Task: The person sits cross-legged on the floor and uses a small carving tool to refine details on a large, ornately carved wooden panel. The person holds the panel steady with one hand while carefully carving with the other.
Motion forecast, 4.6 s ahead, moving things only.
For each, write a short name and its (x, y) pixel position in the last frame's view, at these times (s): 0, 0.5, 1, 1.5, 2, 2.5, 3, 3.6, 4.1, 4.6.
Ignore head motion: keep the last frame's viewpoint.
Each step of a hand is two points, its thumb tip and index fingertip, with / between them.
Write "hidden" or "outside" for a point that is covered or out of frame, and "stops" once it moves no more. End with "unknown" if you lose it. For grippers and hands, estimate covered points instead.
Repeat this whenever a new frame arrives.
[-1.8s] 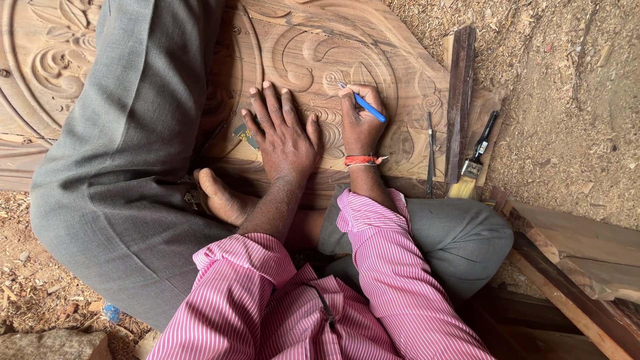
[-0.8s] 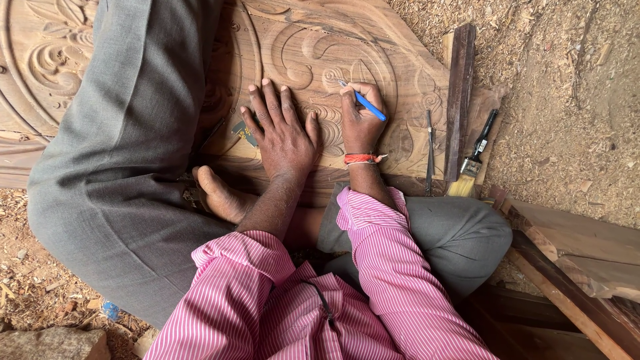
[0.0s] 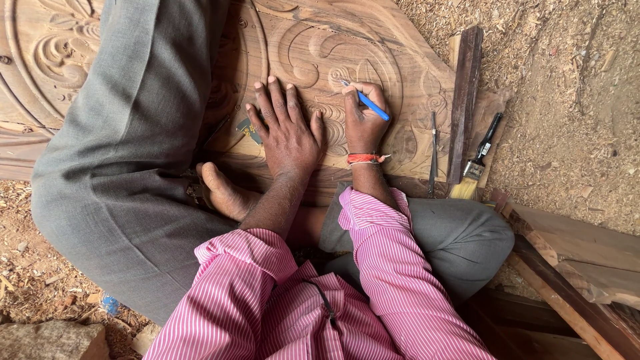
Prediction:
right hand: (351, 91)/(352, 87) (353, 87)/(356, 82) (352, 86)/(353, 84) (353, 89)/(354, 86) (346, 91)/(348, 85) (344, 82)/(346, 79) (342, 87)/(345, 82) stops

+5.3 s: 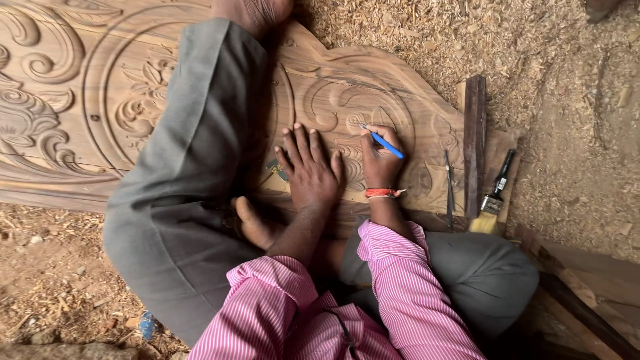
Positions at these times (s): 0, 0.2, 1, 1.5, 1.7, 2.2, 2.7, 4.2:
blue pen-like tool: (383, 142) (383, 142) (378, 139) (374, 131) (375, 132) (378, 132) (377, 133) (383, 137)
right hand: (365, 132)/(368, 128) (364, 131)/(368, 127) (360, 128)/(364, 122) (356, 121)/(359, 116) (358, 121)/(361, 117) (358, 122)/(361, 119) (357, 123)/(361, 122) (362, 127)/(364, 125)

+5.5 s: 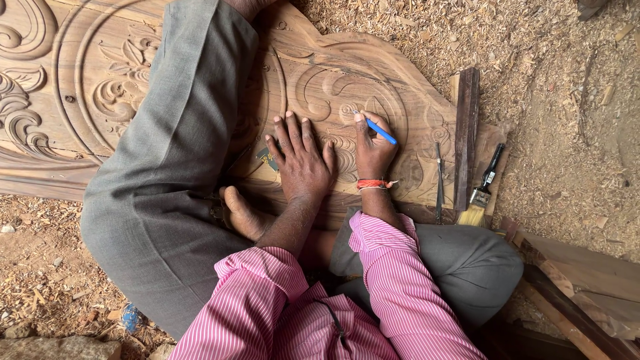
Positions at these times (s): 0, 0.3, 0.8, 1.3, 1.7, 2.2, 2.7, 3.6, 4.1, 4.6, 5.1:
blue pen-like tool: (378, 129) (379, 129) (383, 130) (390, 126) (424, 150) (430, 206) (409, 198) (418, 178) (419, 161) (406, 117) (399, 117)
left hand: (328, 141)/(301, 118) (328, 141)/(301, 118) (329, 140)/(301, 116) (332, 139)/(303, 116) (326, 139)/(311, 130) outside outside (418, 263)/(427, 235) (366, 278)/(349, 287) (372, 263)/(361, 275) (373, 262)/(362, 274)
right hand: (358, 118)/(362, 114) (359, 117)/(361, 114) (366, 117)/(366, 116) (371, 114)/(373, 113) (413, 134)/(410, 128) (415, 193)/(413, 180) (396, 189)/(399, 178) (401, 181)/(397, 173) (399, 154)/(396, 153) (382, 112)/(383, 111) (377, 113)/(379, 112)

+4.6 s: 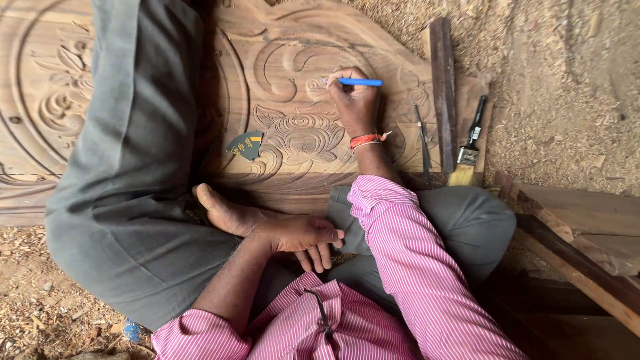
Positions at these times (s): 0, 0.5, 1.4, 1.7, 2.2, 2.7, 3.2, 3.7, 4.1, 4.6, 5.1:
blue pen-like tool: (354, 82) (347, 83) (347, 80) (347, 80) (370, 73) (414, 93) (403, 138) (392, 133) (387, 139) stops
left hand: (343, 234)/(337, 248) (342, 232)/(338, 247) (342, 230)/(336, 245) (343, 229)/(337, 245) (343, 230)/(337, 244) (344, 230)/(339, 244) (340, 230)/(334, 239) (293, 191)/(280, 176) (296, 195)/(282, 174) (297, 197)/(283, 181) (299, 199)/(288, 188)
right hand: (329, 81)/(330, 80) (324, 83)/(325, 82) (324, 80)/(326, 79) (325, 82)/(325, 81) (345, 69)/(344, 67) (393, 83)/(384, 88) (387, 141)/(387, 153) (382, 129)/(390, 147) (373, 143)/(380, 150) (373, 151)/(390, 140) (375, 147)/(383, 153)

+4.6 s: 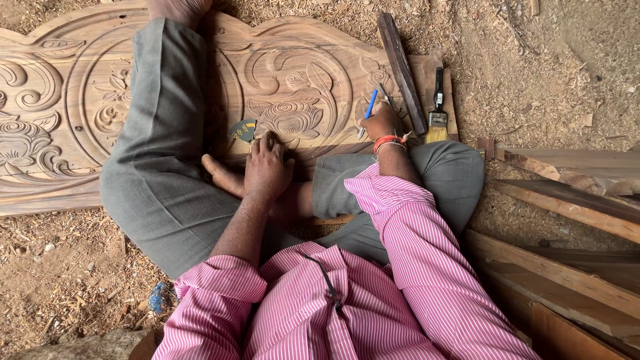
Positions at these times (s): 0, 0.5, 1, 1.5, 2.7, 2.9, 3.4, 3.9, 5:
blue pen-like tool: (369, 110) (366, 106) (371, 92) (337, 64) (332, 72) (334, 73) (356, 59) (355, 61) (349, 65)
left hand: (292, 163)/(279, 150) (294, 164)/(284, 155) (310, 161)/(302, 155) (302, 143)/(286, 119) (292, 127)/(282, 119) stops
right hand: (359, 122)/(375, 113) (358, 114)/(367, 121) (357, 95)/(359, 101) (320, 66)/(322, 63) (323, 71)/(324, 68) (325, 72)/(326, 69) (341, 54)/(337, 54) (342, 60)/(338, 62) (332, 66)/(333, 64)

